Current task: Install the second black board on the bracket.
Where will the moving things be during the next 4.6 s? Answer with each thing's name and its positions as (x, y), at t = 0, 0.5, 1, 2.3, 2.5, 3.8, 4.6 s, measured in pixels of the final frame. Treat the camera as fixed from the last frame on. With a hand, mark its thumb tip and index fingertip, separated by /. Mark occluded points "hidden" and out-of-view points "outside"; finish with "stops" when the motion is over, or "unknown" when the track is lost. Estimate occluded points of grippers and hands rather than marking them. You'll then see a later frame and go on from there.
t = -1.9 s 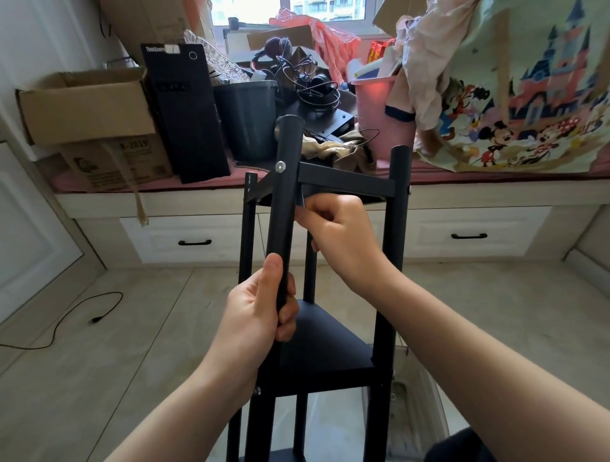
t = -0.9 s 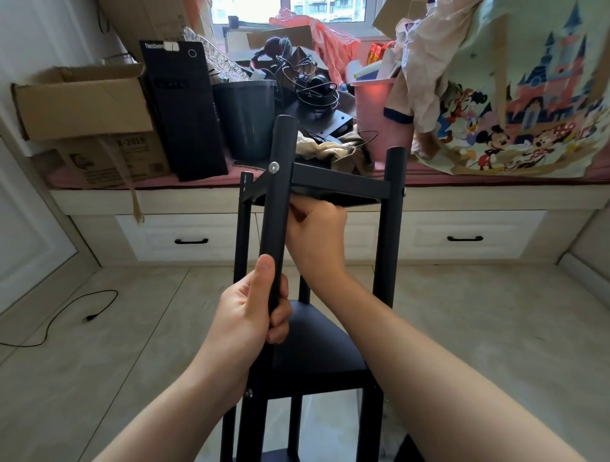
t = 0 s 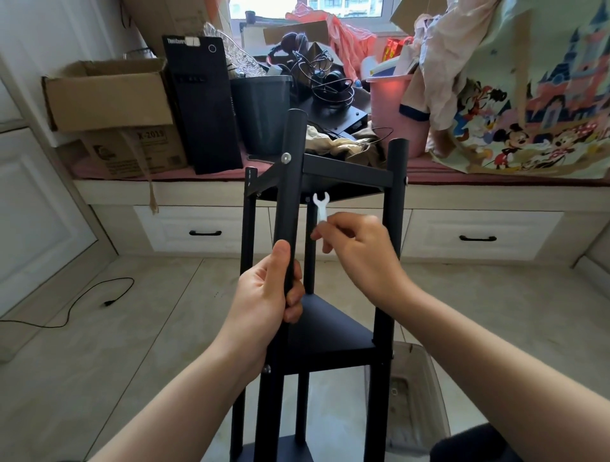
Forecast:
black three-tier shelf rack: (319, 331) (330, 332) (317, 327) (307, 301) (304, 300) (297, 300) (298, 302)
small silver wrench: (321, 210) (330, 186) (321, 184) (319, 196) (330, 242) (299, 320) (291, 319)
left hand: (286, 240)/(302, 278) (332, 290)/(330, 283) (309, 361)/(275, 352) (296, 326)/(304, 339) (295, 324)/(302, 332) (283, 328)/(268, 291) (283, 329)/(267, 289)
right hand: (321, 224)/(311, 239) (326, 207)/(316, 221) (316, 204)/(302, 214) (315, 214)/(303, 222) (332, 257)/(322, 270) (303, 327)/(293, 338) (294, 324)/(283, 335)

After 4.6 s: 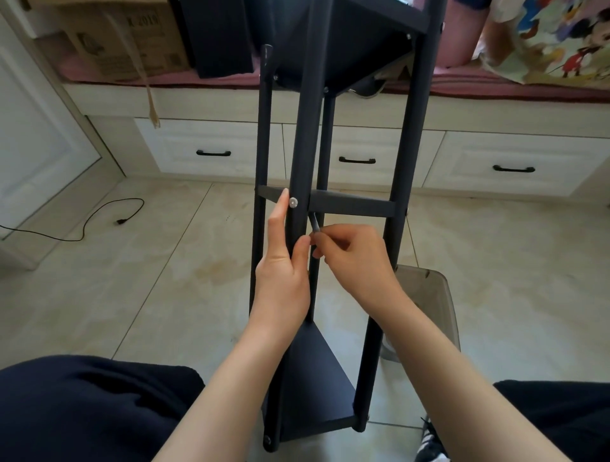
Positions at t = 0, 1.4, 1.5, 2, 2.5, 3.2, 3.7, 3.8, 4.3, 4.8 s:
small silver wrench: (315, 225) (305, 219) (308, 222) (303, 225) (299, 221) (303, 225) (306, 227) (309, 228) (308, 224) (300, 222)
left hand: (307, 232)/(291, 183) (295, 233)/(280, 184) (296, 233)/(279, 184) (293, 237)/(278, 187) (295, 235)/(280, 185) (299, 235)/(290, 183) (302, 235)/(291, 184) (301, 237)/(290, 184) stops
right hand: (318, 230)/(305, 241) (303, 228)/(297, 226) (306, 234)/(298, 234) (308, 232)/(295, 239) (298, 226)/(290, 230) (293, 223)/(290, 224) (306, 236)/(296, 239) (310, 235)/(298, 241) (309, 231)/(299, 236) (295, 232)/(294, 234)

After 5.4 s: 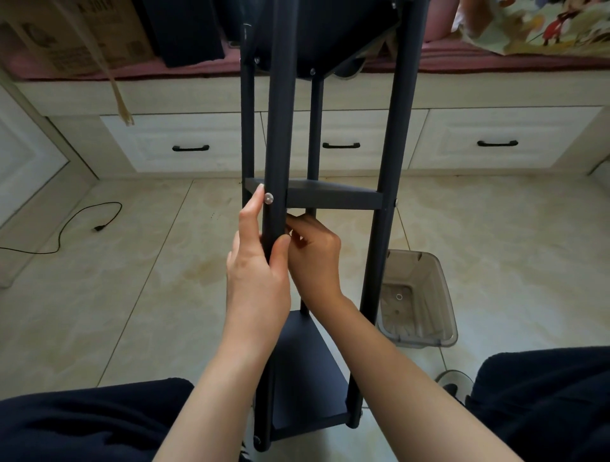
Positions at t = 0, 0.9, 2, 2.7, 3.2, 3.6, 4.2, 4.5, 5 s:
black three-tier shelf rack: (312, 193) (317, 201) (306, 198) (316, 196) (314, 196) (295, 199) (305, 194) (307, 194) (301, 192)
small silver wrench: (326, 202) (403, 172) (346, 112) (340, 120) (305, 103) (293, 113) (355, 225) (321, 237) (300, 221)
left hand: (286, 233)/(268, 182) (281, 242)/(266, 192) (243, 239)/(222, 203) (347, 266)/(340, 256) (334, 260)/(334, 258) (319, 270)/(294, 233) (302, 255)/(275, 223) (303, 256)/(280, 222) (290, 254)/(272, 219)
right hand: (281, 225)/(280, 227) (396, 191)/(395, 197) (339, 142)/(335, 141) (333, 148)/(327, 148) (301, 138)/(294, 142) (293, 146)/(284, 153) (355, 239)/(351, 248) (318, 248)/(311, 258) (310, 227)/(297, 241)

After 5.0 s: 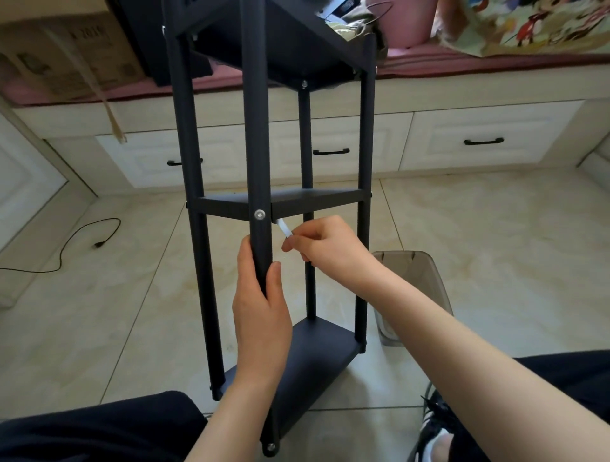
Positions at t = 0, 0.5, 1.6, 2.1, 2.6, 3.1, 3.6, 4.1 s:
small silver wrench: (284, 229) (275, 226) (270, 233) (278, 232) (270, 233) (271, 227) (275, 226) (278, 225)
right hand: (295, 234)/(282, 248) (284, 228)/(273, 238) (264, 233)/(259, 227) (277, 243)/(273, 240) (272, 239)/(269, 248) (271, 231)/(264, 237) (268, 224)/(266, 230) (278, 235)/(274, 242)

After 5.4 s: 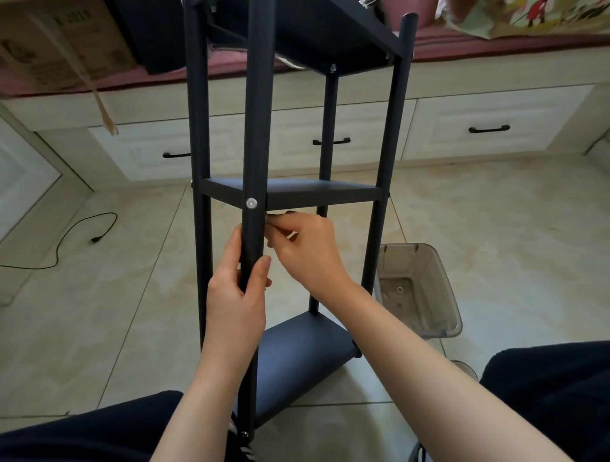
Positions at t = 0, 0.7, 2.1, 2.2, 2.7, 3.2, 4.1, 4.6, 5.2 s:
black three-tier shelf rack: (287, 191) (301, 190) (287, 198) (285, 198) (285, 205) (264, 230) (277, 236) (282, 230) (288, 242)
small silver wrench: (270, 218) hidden (383, 163) (380, 157) (373, 184) (362, 206) (292, 145) (231, 140) (210, 167)
left hand: (264, 255)/(252, 218) (273, 255)/(262, 218) (241, 269)/(232, 232) (240, 271)/(229, 231) (192, 266)/(187, 236) (172, 285)/(164, 267) (241, 284)/(213, 261) (308, 267)/(321, 279) (260, 288)/(275, 288)
right hand: (265, 221)/(260, 228) (269, 217)/(266, 219) (381, 173)/(376, 177) (378, 168)/(372, 173) (379, 198)/(376, 210) (364, 224)/(364, 237) (302, 171)/(295, 186) (238, 165)/(231, 176) (222, 186)/(216, 201)

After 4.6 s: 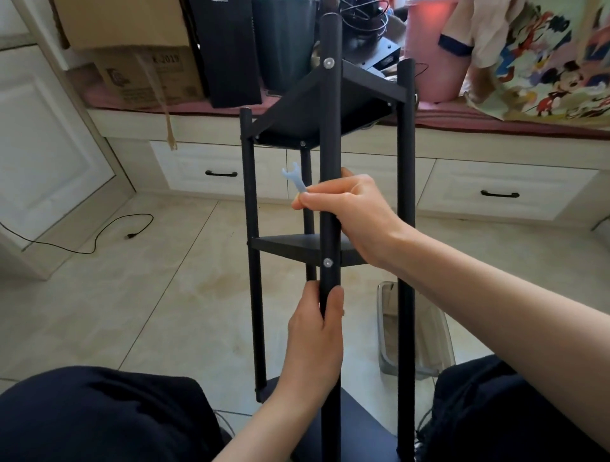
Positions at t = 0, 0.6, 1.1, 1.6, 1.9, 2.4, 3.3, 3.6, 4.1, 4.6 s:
black three-tier shelf rack: (319, 250) (323, 259) (318, 253) (306, 256) (307, 255) (312, 254) stops
small silver wrench: (297, 181) (279, 197) (335, 265) (302, 277) (289, 272) (295, 268) (286, 268) (287, 267) (297, 274) (294, 271)
left hand: (333, 282)/(342, 293) (297, 290)/(304, 294) (279, 278)/(285, 280) (266, 279)/(276, 285) (266, 281)/(275, 279) (268, 281)/(280, 282) (268, 285)/(281, 284) (267, 288)/(284, 299) (269, 287)/(285, 299) (268, 287)/(284, 294)
right hand: (298, 198)/(293, 206) (284, 211)/(278, 221) (338, 278)/(335, 289) (310, 284)/(308, 299) (295, 277)/(287, 286) (298, 271)/(290, 275) (282, 274)/(279, 285) (286, 274)/(283, 285) (300, 282)/(292, 288) (293, 275)/(294, 291)

